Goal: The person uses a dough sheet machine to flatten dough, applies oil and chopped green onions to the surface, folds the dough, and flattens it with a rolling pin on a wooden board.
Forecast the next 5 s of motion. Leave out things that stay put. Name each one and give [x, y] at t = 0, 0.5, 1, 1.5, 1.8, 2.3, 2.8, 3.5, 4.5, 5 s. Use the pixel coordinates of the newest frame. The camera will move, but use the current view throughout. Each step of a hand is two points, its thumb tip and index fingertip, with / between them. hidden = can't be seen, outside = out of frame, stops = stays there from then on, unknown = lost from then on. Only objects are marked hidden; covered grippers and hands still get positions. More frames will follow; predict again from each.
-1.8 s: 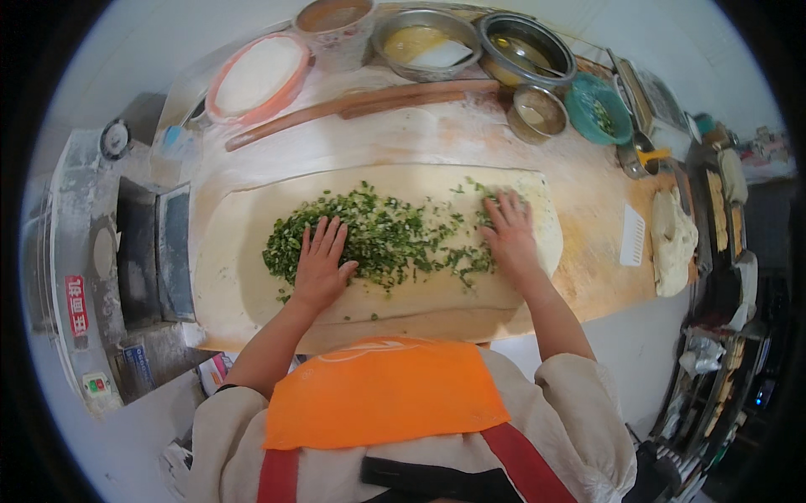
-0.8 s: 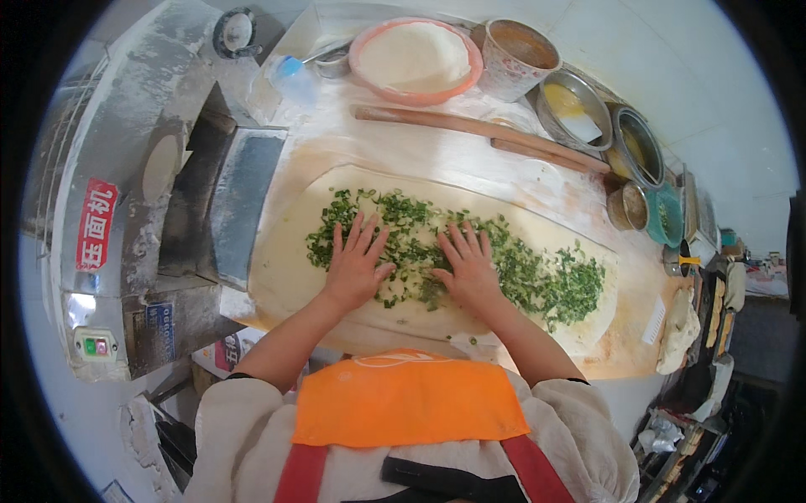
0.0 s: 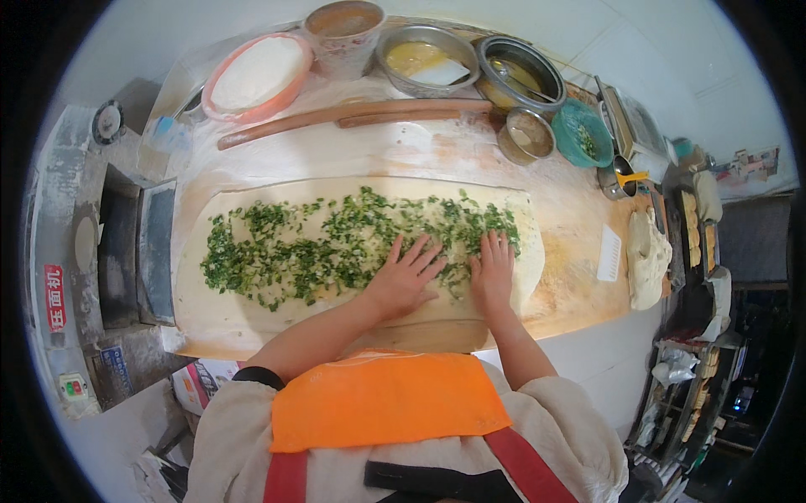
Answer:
chopped green onions: [353, 245] [376, 239] [365, 246] [345, 242] [331, 241] [325, 248] [332, 249] [359, 240] [361, 233] [351, 236]
left hand: [435, 296]/[443, 259] [405, 282]/[404, 246] [289, 288]/[272, 261] [249, 256]/[232, 233] [244, 281]/[233, 253] [236, 288]/[222, 261] [293, 329]/[291, 324] [276, 300]/[254, 279] [325, 269]/[326, 258] [446, 328]/[440, 321]
right hand: [471, 258]/[482, 235] [463, 265]/[474, 232] [374, 300]/[374, 259] [274, 271]/[271, 233] unknown

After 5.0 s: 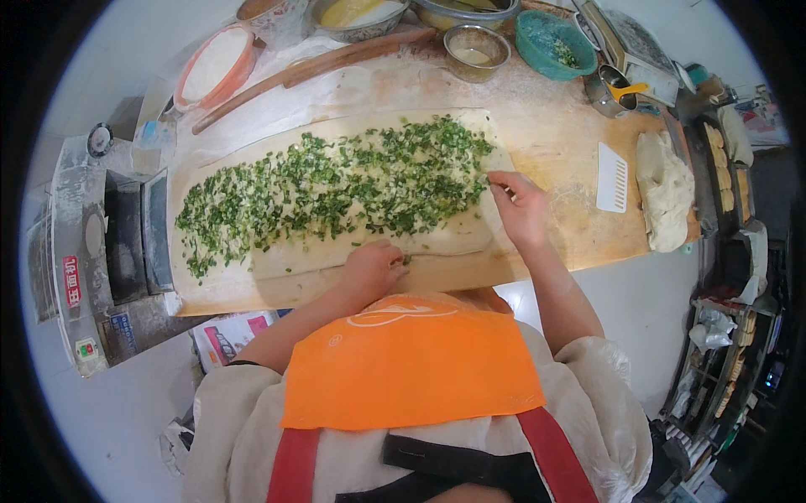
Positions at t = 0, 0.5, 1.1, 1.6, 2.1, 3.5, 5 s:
large dough sheet: [338, 199] [338, 199] [337, 199] [312, 206] [315, 214] [288, 216] [242, 214]
left hand: [403, 268]/[396, 261] [364, 229]/[354, 229] [501, 243]/[499, 237] [292, 266]/[286, 254] [371, 248]/[367, 212] [359, 262]/[352, 253] [213, 198]/[196, 179]
right hand: [494, 192]/[491, 179] [476, 185]/[470, 164] [496, 126]/[502, 125] [287, 125]/[295, 119] [284, 172]/[272, 157] [360, 123]/[370, 114] [244, 187]/[251, 163]

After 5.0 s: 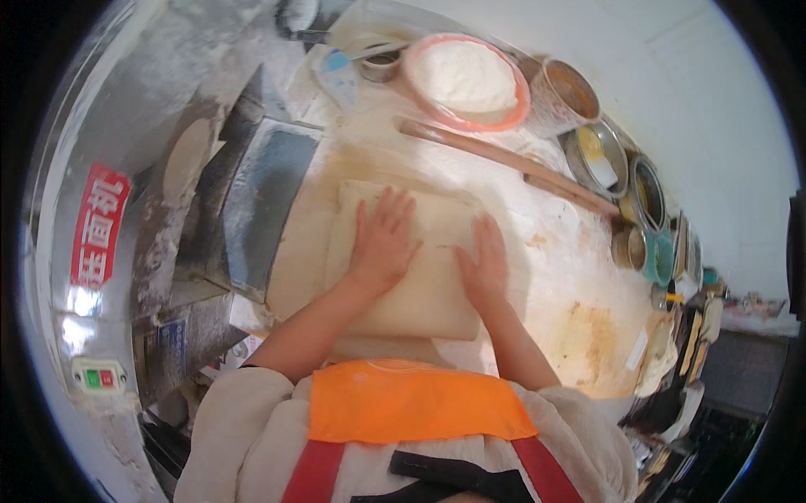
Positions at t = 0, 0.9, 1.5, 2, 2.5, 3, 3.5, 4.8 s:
large dough sheet: [409, 262] [398, 259] [398, 259] [398, 259] [398, 259] [398, 259] [402, 263] [81, 98]
left hand: [407, 234]/[396, 196] [367, 285]/[352, 242] [366, 279]/[351, 236] [359, 277]/[346, 243] [356, 271]/[348, 241] [315, 316]/[312, 301] [331, 306]/[329, 303] unknown
right hand: [455, 252]/[469, 230] [454, 157]/[454, 151] [439, 205]/[431, 197] [433, 312]/[426, 300] [337, 27]/[339, 24] [316, 44]/[316, 27] [407, 295]/[399, 274] unknown

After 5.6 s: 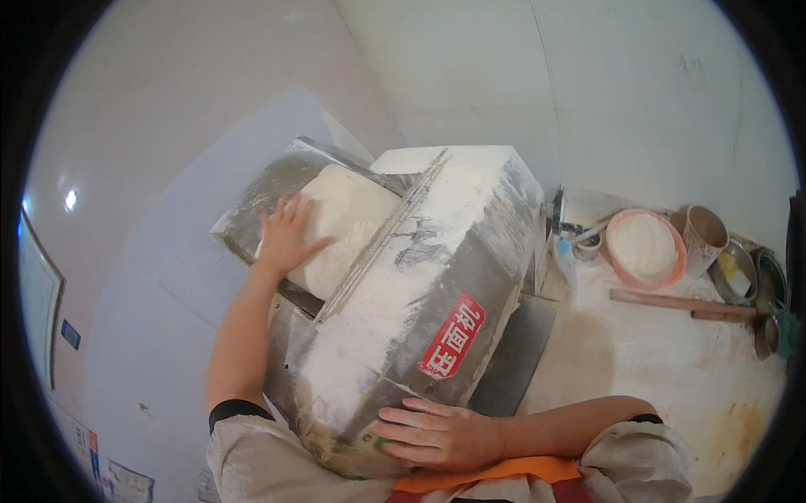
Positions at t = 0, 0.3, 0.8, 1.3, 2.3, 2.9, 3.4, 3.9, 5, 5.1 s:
large dough sheet: [340, 226] [336, 225] [338, 226] [452, 355] [491, 349] [546, 379] [548, 380] [544, 373] [593, 391] [613, 397]
left hand: [328, 244]/[317, 204] [324, 266]/[307, 214] [317, 280]/[322, 227] [315, 272]/[319, 231] [520, 424]/[507, 383] [603, 453]/[593, 452] [516, 422]/[516, 410] [559, 447]/[556, 430] [554, 402]/[540, 399] [570, 401]/[556, 394]
right hand: [413, 466]/[388, 446] [409, 468]/[385, 444] [414, 456]/[385, 435] [482, 325]/[472, 329] [534, 358]/[540, 348] [629, 396]/[628, 387] [601, 330]/[593, 315] [614, 363]/[623, 342] [639, 410]/[647, 413] [657, 416]/[662, 420]

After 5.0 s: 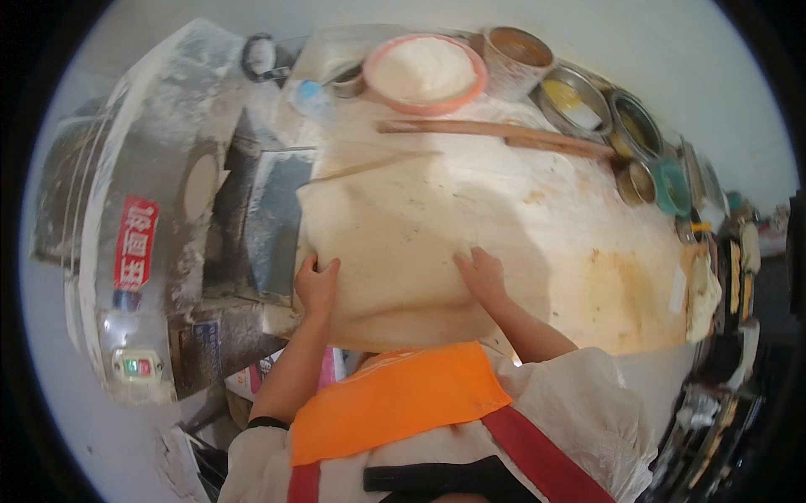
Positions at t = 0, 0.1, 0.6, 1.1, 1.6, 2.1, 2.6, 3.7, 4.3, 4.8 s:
large dough sheet: [390, 239] [419, 243] [417, 244] [417, 244] [417, 244] [427, 241] [196, 127] [96, 167] [97, 147] [246, 220]
left hand: [339, 260]/[327, 259] [359, 256]/[344, 249] [389, 280]/[375, 240] [397, 286]/[382, 244] [386, 266]/[371, 231] [377, 245]/[363, 242] unknown
right hand: [456, 257]/[471, 260] [483, 265]/[495, 268] [475, 260]/[501, 228] [416, 99]/[417, 94] [425, 212]/[427, 193] [482, 265]/[492, 258] outside [315, 223]/[321, 218] [259, 206]/[264, 199] [261, 226]/[283, 194]

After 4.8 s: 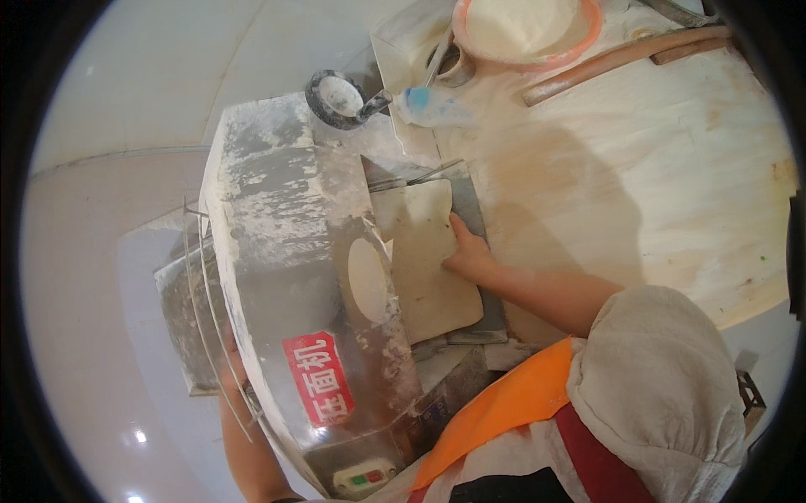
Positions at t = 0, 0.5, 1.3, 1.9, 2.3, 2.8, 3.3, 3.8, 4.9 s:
large dough sheet: [426, 262] [447, 244] [505, 233] [647, 212] [755, 204] stops
long wooden rolling pin: [630, 53] [630, 53] [630, 53] [630, 53] [630, 53] [630, 53] [666, 114] [672, 247] [614, 165]
short wooden rolling pin: [690, 50] [690, 50] [690, 50] [690, 50] [690, 50] [690, 50] [758, 135] hidden hidden
left hand: [243, 334]/[230, 315] [419, 408]/[357, 343] [619, 319]/[633, 299] [592, 303]/[597, 295] [668, 282]/[651, 260] [455, 379]/[409, 404] [348, 448]/[331, 463] [679, 263]/[682, 235] [648, 261]/[640, 245]
right hand: [446, 262]/[453, 218] [510, 236]/[509, 199] [551, 232]/[533, 217] [715, 207]/[705, 185] unknown

